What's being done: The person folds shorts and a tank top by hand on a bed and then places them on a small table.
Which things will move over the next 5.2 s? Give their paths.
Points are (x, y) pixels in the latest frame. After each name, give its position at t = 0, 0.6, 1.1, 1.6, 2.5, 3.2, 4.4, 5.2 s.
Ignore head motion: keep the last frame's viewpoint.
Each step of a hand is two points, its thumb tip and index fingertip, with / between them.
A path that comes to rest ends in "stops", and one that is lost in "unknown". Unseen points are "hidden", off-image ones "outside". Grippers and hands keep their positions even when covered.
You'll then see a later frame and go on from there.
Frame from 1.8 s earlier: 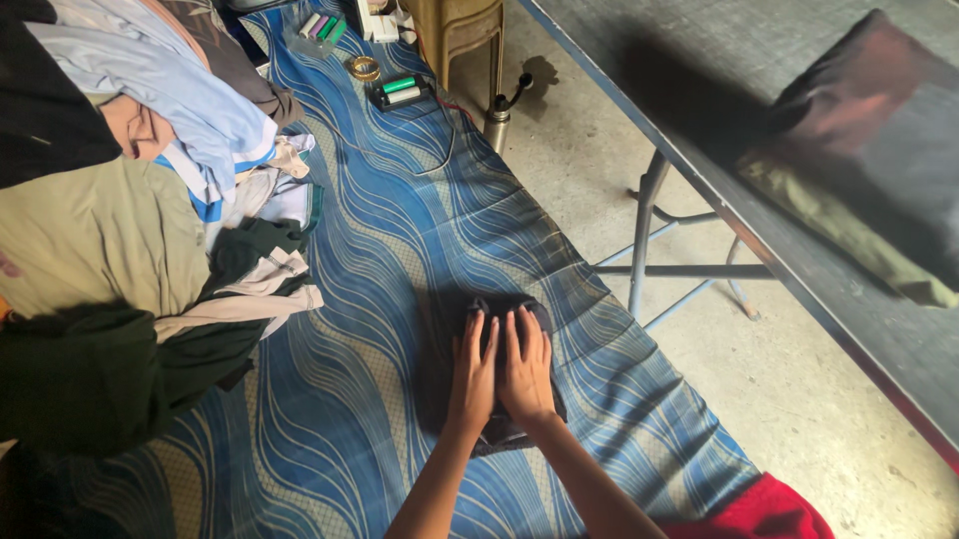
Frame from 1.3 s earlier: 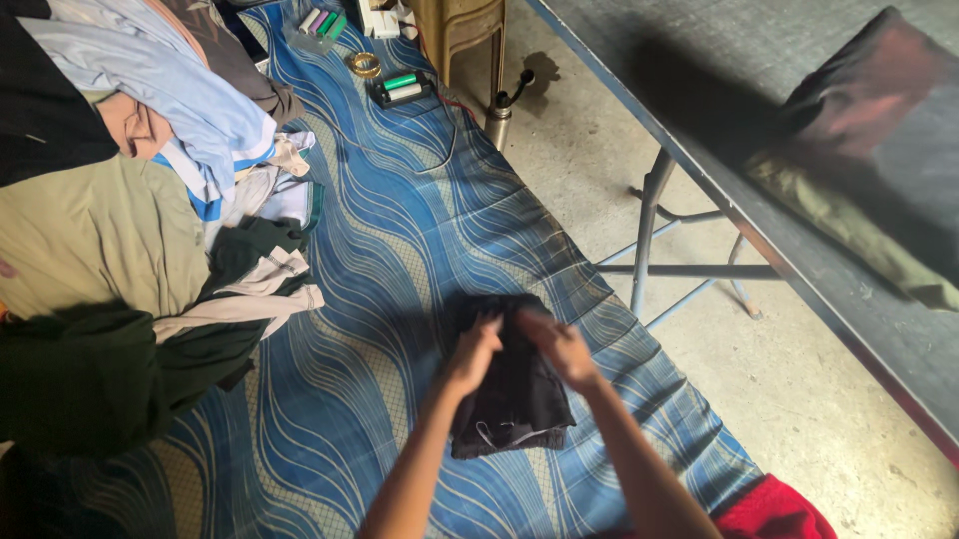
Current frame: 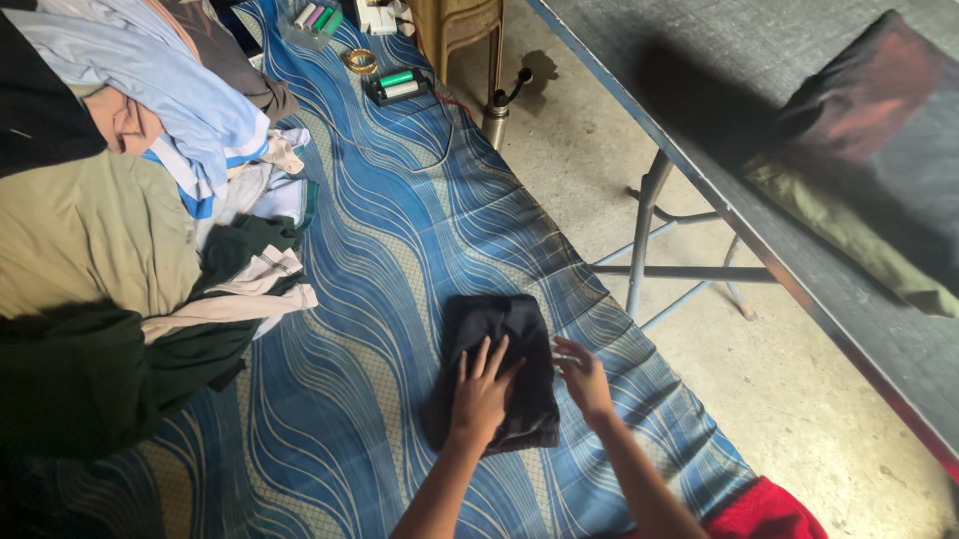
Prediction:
dark navy shorts: (506, 371) (505, 368) (605, 305) outside (900, 152) (858, 169) (921, 149) (921, 149)
left hand: (512, 386)/(523, 360) (509, 341)/(502, 341) (593, 310)/(607, 289) (946, 70)/outside (894, 215)/outside (933, 107)/(935, 67) (321, 192)/(316, 154) outside
right hand: (556, 358)/(555, 336) (496, 389)/(490, 364) (722, 387)/(657, 365) outside outside outside (412, 215)/(399, 149) (165, 227)/(130, 182)

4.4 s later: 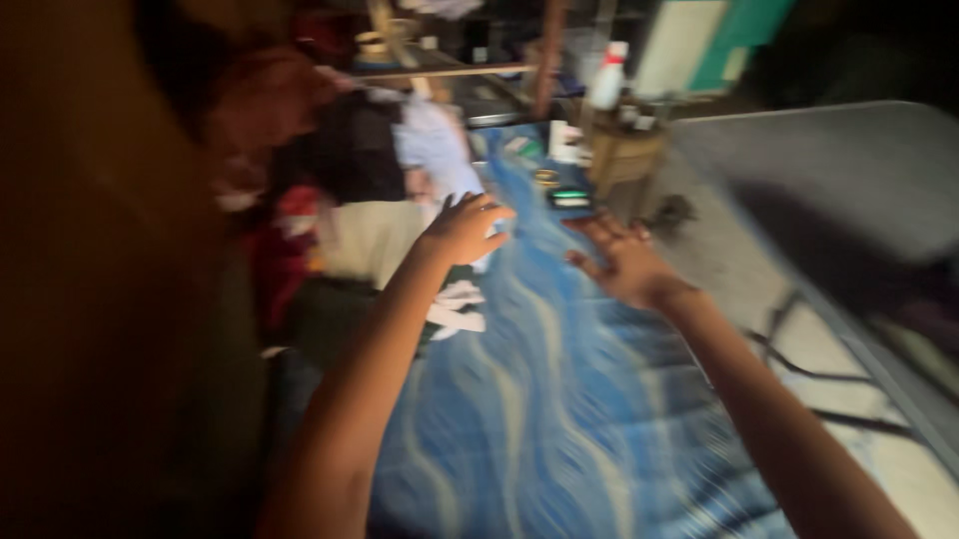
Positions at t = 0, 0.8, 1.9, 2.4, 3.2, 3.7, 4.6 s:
rust-brown tank top: (262, 112) (236, 82) (561, 439) (611, 434) (640, 291) (569, 411) (563, 422)
left hand: (504, 239)/(508, 216) (279, 153)/(276, 144) (642, 324)/(656, 242) (539, 280)/(546, 219) (570, 187)/(560, 145) (488, 510)/(493, 508) (507, 390)/(506, 381)
right hand: (569, 259)/(570, 220) (404, 240)/(396, 210) (597, 353)/(585, 339) (720, 321)/(709, 302) (805, 237)/(772, 228) outside/(635, 538) (637, 427)/(641, 421)

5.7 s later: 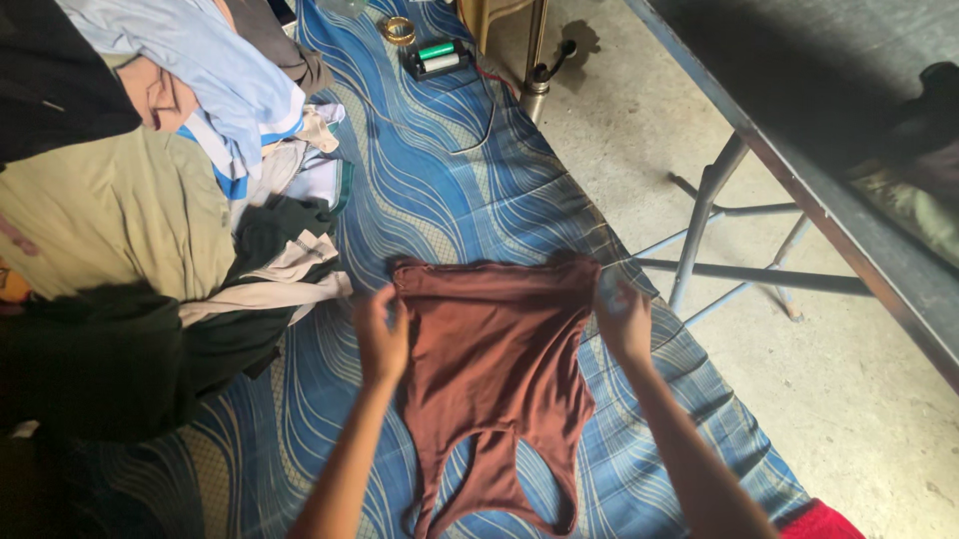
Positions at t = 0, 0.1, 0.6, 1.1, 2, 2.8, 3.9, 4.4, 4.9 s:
rust-brown tank top: (491, 374) (494, 375) (502, 385) (500, 387) (500, 376) (510, 393) (496, 401) (470, 392) (465, 398)
left hand: (402, 305)/(391, 291) (414, 353)/(401, 336) (428, 454)/(430, 446) (490, 431)/(480, 392) (443, 500)/(443, 502) (497, 381)/(504, 364) (546, 266)/(538, 269) (439, 272)/(449, 263) (456, 513)/(426, 479)
right hand: (596, 303)/(624, 289) (591, 344)/(617, 334) (595, 432)/(606, 414) (545, 450)/(540, 405) (591, 503)/(584, 497) (590, 443)/(599, 433) (548, 463)/(556, 458) (428, 510)/(418, 489) outside/(512, 529)

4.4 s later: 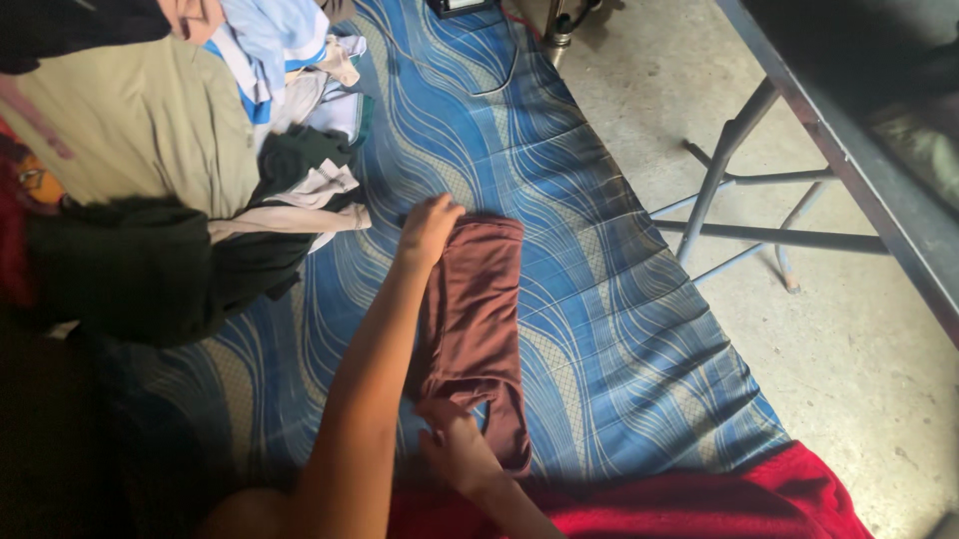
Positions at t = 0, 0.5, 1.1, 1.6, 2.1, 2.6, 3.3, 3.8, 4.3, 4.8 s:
left hand: (449, 214)/(459, 205) (455, 440)/(427, 408) (461, 439)/(446, 433) (432, 462)/(431, 449) (448, 349)/(414, 337) (452, 322)/(431, 319) (443, 342)/(438, 340) (425, 355)/(421, 349) (390, 392)/(403, 348) (426, 365)/(439, 349)
right hand: (429, 432)/(421, 412) (506, 490)/(507, 454) (466, 503)/(467, 487) (474, 469)/(472, 455) (479, 387)/(513, 354) (486, 262)/(485, 230) (448, 236)/(436, 225) (418, 220)/(402, 203) (529, 387)/(513, 358) (495, 363)/(484, 350)

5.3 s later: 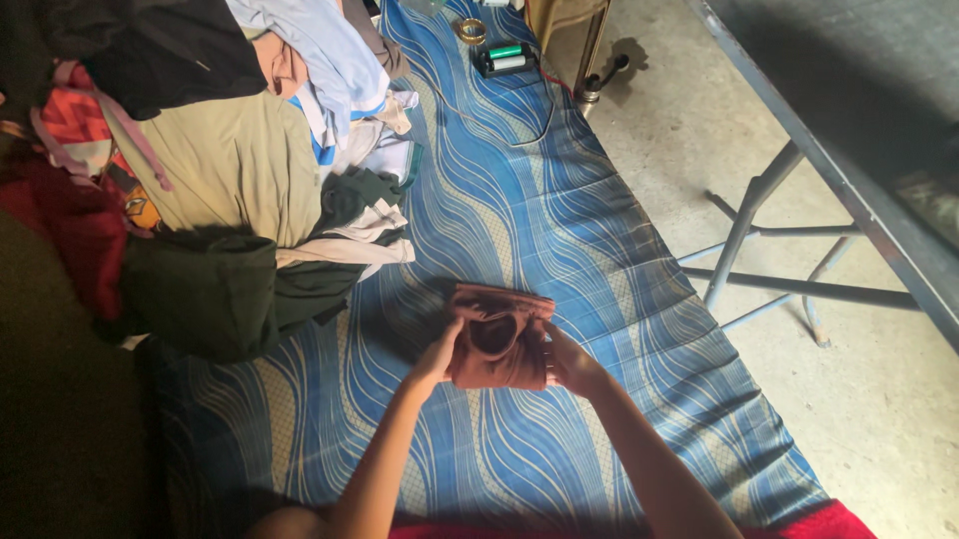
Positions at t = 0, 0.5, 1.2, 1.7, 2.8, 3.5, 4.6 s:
rust-brown tank top: (499, 341) (498, 348) (505, 332) (505, 332) (511, 339) (514, 389) (498, 364)
left hand: (456, 323)/(468, 338) (482, 371)/(485, 362) (484, 380)/(469, 373) (489, 392)/(470, 384) (490, 392)/(479, 362) (502, 423)/(486, 384) (491, 357)/(485, 328)
right hand: (548, 327)/(527, 342) (509, 330)/(511, 314) (516, 384)/(557, 345) (532, 383)/(556, 352) (539, 391)/(564, 352) (535, 410)/(530, 382) (506, 362)/(508, 330)

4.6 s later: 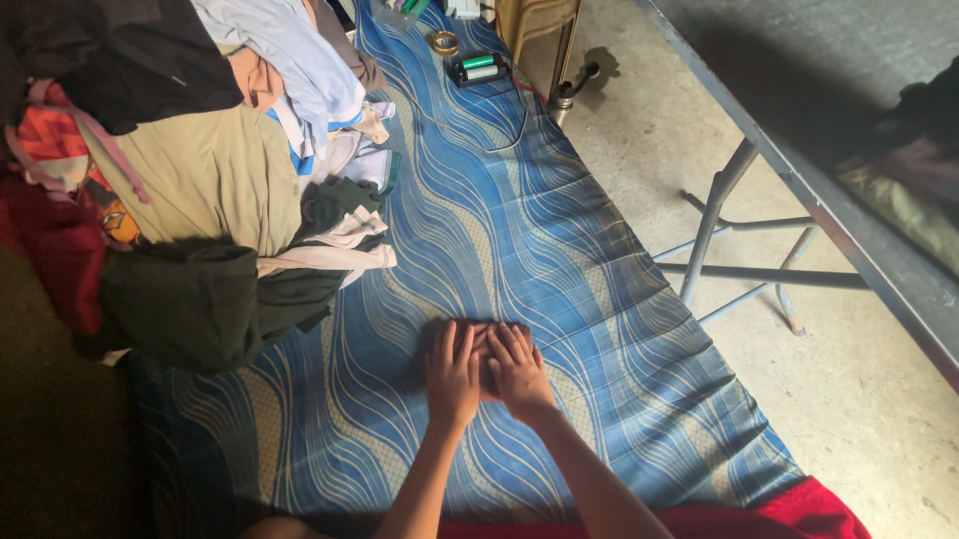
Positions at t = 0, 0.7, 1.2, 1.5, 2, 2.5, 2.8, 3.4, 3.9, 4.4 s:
rust-brown tank top: (484, 359) (638, 355) outside outside outside outside outside outside hidden hidden
left hand: (477, 353)/(470, 325) (591, 318)/(592, 311) outside outside outside outside outside (687, 306)/(705, 287) (385, 288)/(395, 273) (258, 284)/(255, 243)
right hand: (493, 357)/(493, 326) (693, 370)/(678, 358) outside outside outside outside outside (729, 359)/(740, 307) (494, 317)/(484, 272) (388, 257)/(374, 211)

